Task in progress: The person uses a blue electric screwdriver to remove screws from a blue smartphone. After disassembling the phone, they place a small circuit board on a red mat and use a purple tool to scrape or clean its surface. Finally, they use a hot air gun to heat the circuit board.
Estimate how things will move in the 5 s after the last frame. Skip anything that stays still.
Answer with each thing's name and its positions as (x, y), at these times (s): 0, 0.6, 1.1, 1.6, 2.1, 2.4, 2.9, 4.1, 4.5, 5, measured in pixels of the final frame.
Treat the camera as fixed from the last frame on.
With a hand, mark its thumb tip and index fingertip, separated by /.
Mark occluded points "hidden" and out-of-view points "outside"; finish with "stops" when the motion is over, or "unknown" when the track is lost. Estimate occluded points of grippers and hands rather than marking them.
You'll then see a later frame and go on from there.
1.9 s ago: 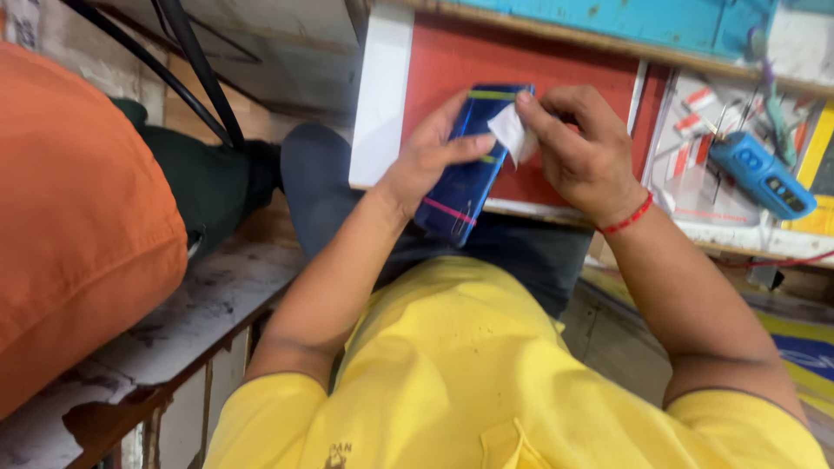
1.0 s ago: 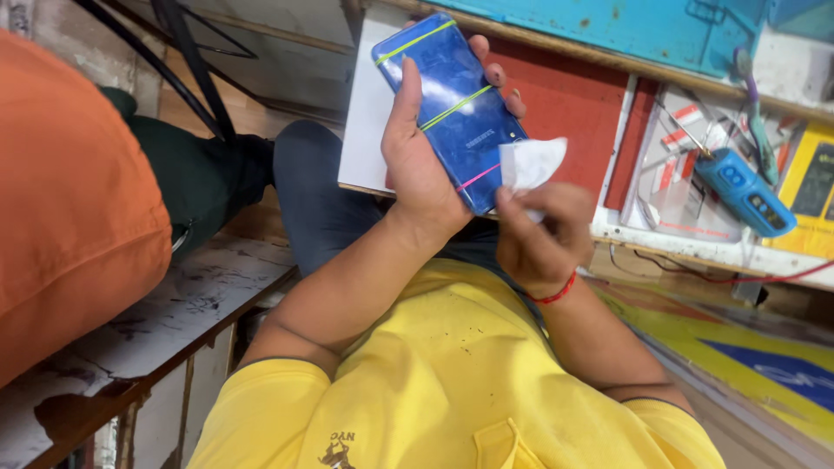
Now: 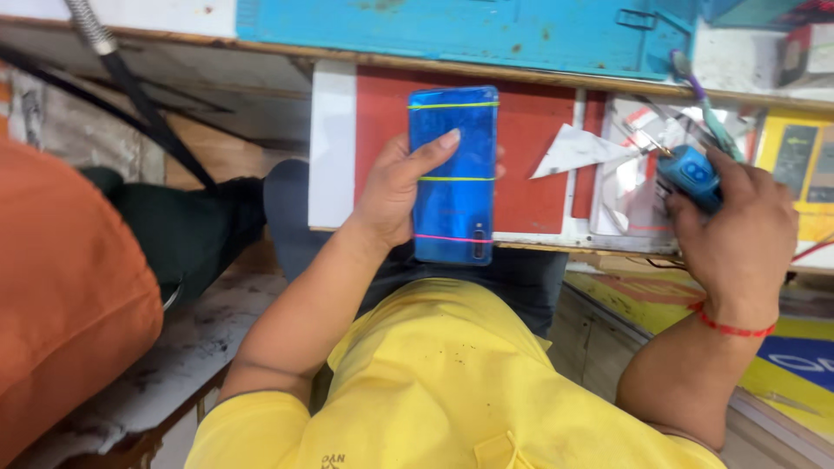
blue smartphone with rubber bands: (453, 176) (437, 174) (432, 174) (429, 182) (436, 183) (437, 183) (437, 182) (435, 180) (436, 189) (437, 189)
blue electric screwdriver: (697, 180) (531, 196) (516, 175) (537, 164) (552, 177) (546, 196) (546, 203) (535, 226) (538, 241) (534, 243)
left hand: (451, 136)/(479, 132) (445, 140)/(445, 116) (437, 140)/(440, 114) (439, 143)/(450, 120) (447, 151)/(452, 120) (447, 152)/(449, 117) (447, 154)/(450, 119) (443, 149)/(447, 118) (444, 160)/(448, 126) (444, 162)/(447, 126)
right hand: (678, 195)/(709, 154) (530, 197)/(522, 159) (530, 149)/(531, 120) (533, 175)/(534, 141) (550, 187)/(552, 154) (548, 204)/(543, 173) (542, 214)/(540, 184) (529, 235)/(526, 207) (531, 245)/(532, 220) (530, 248)/(531, 220)

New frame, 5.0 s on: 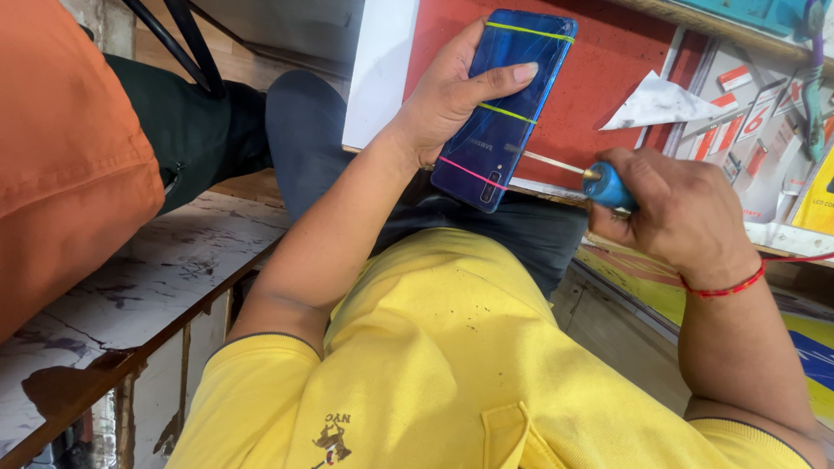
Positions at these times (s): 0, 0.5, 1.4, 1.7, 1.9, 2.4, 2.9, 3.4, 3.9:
blue smartphone with rubber bands: (504, 111) (502, 106) (459, 67) (451, 66) (447, 65) (446, 69) (449, 68) (447, 61) (452, 55)
blue electric screwdriver: (609, 185) (597, 203) (576, 213) (554, 220) (563, 211) (564, 210) (562, 211) (549, 218) (545, 220)
left hand: (526, 74)/(529, 34) (522, 67)/(528, 32) outside (385, 2)/outside (381, 6)/outside (376, 2)/outside outside outside outside
right hand: (595, 193)/(604, 160) (586, 211)/(584, 186) (554, 216)/(566, 190) (529, 227)/(544, 195) (538, 216)/(555, 188) (540, 213)/(556, 191) (537, 216)/(553, 194) (527, 221)/(540, 195) (528, 231)/(538, 195)

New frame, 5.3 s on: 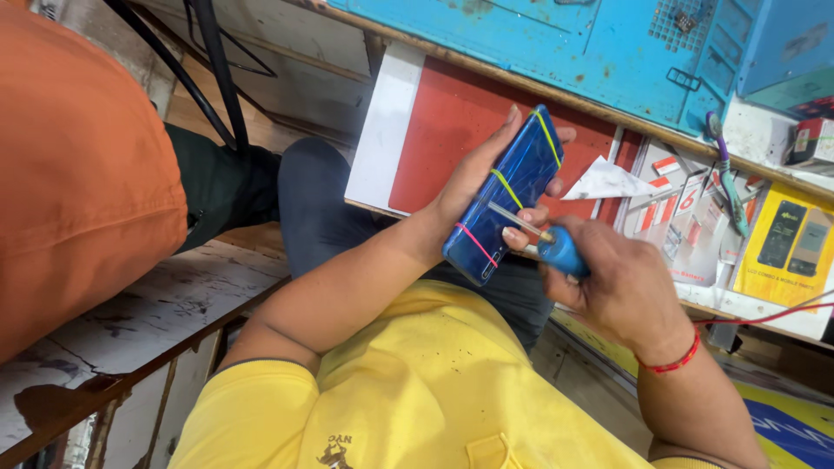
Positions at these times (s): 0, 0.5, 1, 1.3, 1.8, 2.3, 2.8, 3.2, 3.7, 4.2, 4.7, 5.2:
blue smartphone with rubber bands: (504, 194) (502, 196) (500, 194) (506, 207) (504, 209) (505, 207) (506, 215) (523, 215) (520, 158) (508, 150) (509, 151) (486, 172)
blue electric screwdriver: (563, 251) (566, 260) (553, 273) (603, 231) (606, 233) (591, 250) (621, 237) (632, 241) (609, 234) (571, 217) (552, 218) (665, 229)
left hand: (509, 106)/(573, 132) (507, 111)/(569, 134) (504, 117)/(558, 138) (523, 131)/(578, 146) (520, 132)/(579, 151) (521, 131)/(579, 149) (523, 141)/(584, 150) (528, 228)/(572, 153) (543, 167)/(556, 115) (529, 156)/(539, 108) (529, 155)/(539, 99) (508, 141)/(515, 123)
right hand: (546, 264)/(553, 229) (545, 269)/(550, 236) (539, 285)/(540, 252) (570, 235)/(584, 204) (569, 239)/(584, 208) (555, 261)/(570, 223) (569, 245)/(587, 215) (570, 248)/(583, 228) (556, 240)/(572, 215) (529, 225)/(548, 199) (512, 231)/(528, 201) (611, 232)/(625, 208)

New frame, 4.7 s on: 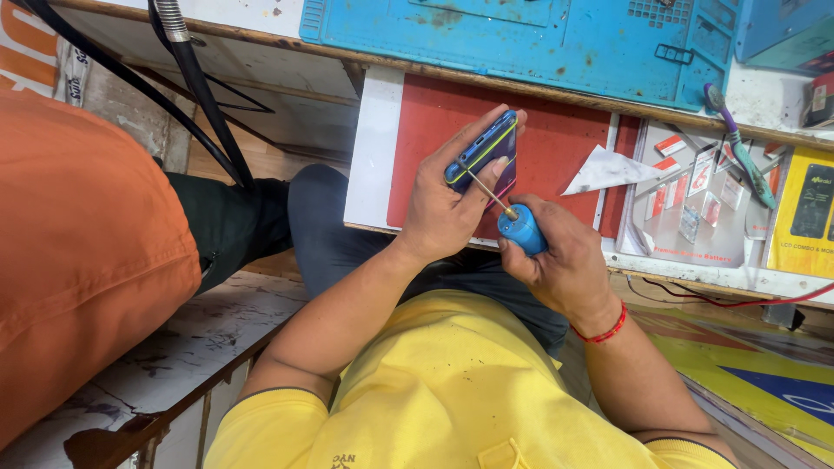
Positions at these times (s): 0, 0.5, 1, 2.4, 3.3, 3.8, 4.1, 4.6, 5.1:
blue smartphone with rubber bands: (485, 159) (467, 182) outside hidden (687, 28) (687, 28) hidden hidden hidden
blue electric screwdriver: (523, 229) (632, 224) (761, 269) (756, 236) (733, 239) stops
purple and green toothbrush: (738, 145) (738, 145) (738, 145) (738, 145) (803, 114) (536, 172) (520, 194) (504, 200) (534, 188)
small green circuit board: hidden outside outside hidden (490, 171) stops
left hand: (502, 162)/(504, 106) (478, 153)/(486, 131) (768, 74)/(823, 68) unknown
right hand: (500, 235)/(512, 204) (602, 222)/(614, 194) (751, 275)/(752, 234) (719, 254)/(764, 233) (749, 182)/(754, 157) (543, 217)/(526, 177) (544, 231)/(521, 194) (529, 240)/(509, 206) (548, 224)/(535, 178)

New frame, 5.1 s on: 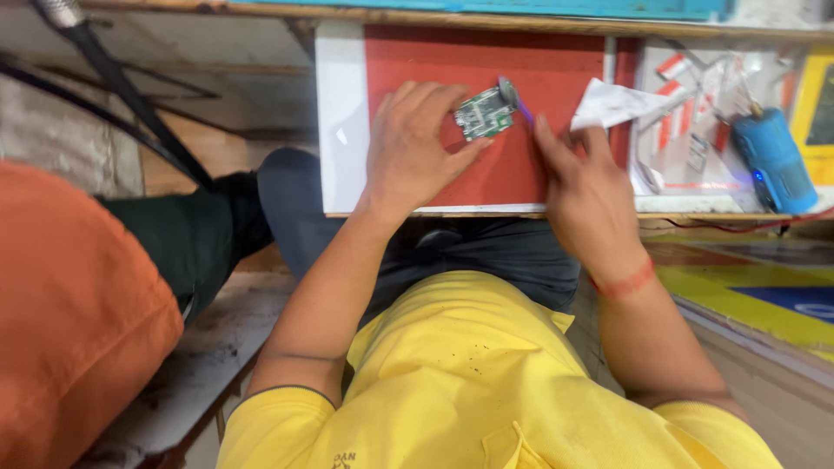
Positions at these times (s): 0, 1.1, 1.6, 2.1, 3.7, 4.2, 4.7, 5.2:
purple and green toothbrush: (537, 128) hidden hidden hidden hidden (497, 133) (517, 93) (496, 142)
left hand: (482, 143)/(464, 95) (485, 144)/(473, 101) (484, 144)/(469, 101) (489, 144)/(476, 99) (481, 136)/(467, 92) (477, 139)/(458, 76) stops

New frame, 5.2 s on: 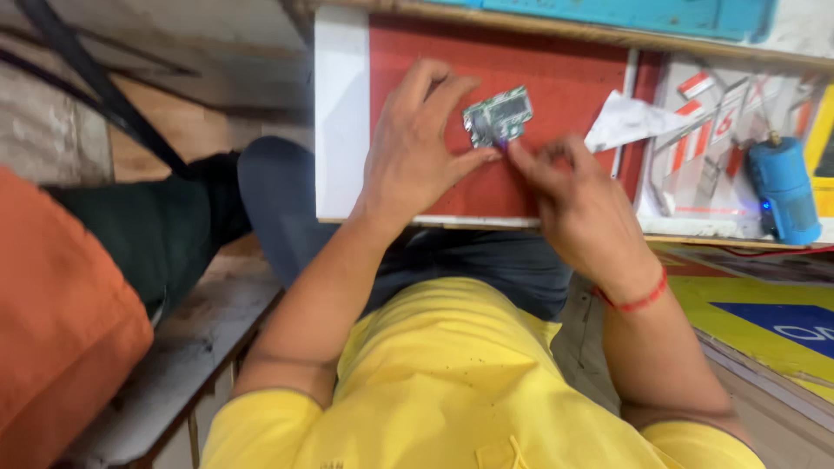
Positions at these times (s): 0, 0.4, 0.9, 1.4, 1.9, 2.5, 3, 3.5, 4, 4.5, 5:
purple and green toothbrush: (511, 149) (502, 144) (531, 114) (537, 108) (539, 109) (515, 110) (525, 102) (497, 143) (507, 128) (495, 123) (504, 142)
left hand: (490, 160)/(473, 81) (487, 148)/(484, 86) (487, 147)/(475, 92) (482, 148)/(470, 87) (485, 149)/(473, 94) (485, 144)/(469, 78) (481, 147)/(463, 87) (480, 152)/(466, 90) (488, 143)/(468, 82) (485, 152)/(457, 94) (485, 151)/(468, 89)
right hand: (544, 179)/(505, 136) (538, 185)/(509, 139) (554, 183)/(522, 133) (568, 166)/(525, 119) (566, 160)/(534, 113) (542, 162)/(501, 123) (550, 159)/(518, 115) (547, 176)/(508, 124) (560, 165)/(515, 121) (545, 158)/(499, 125) (539, 170)/(502, 127)

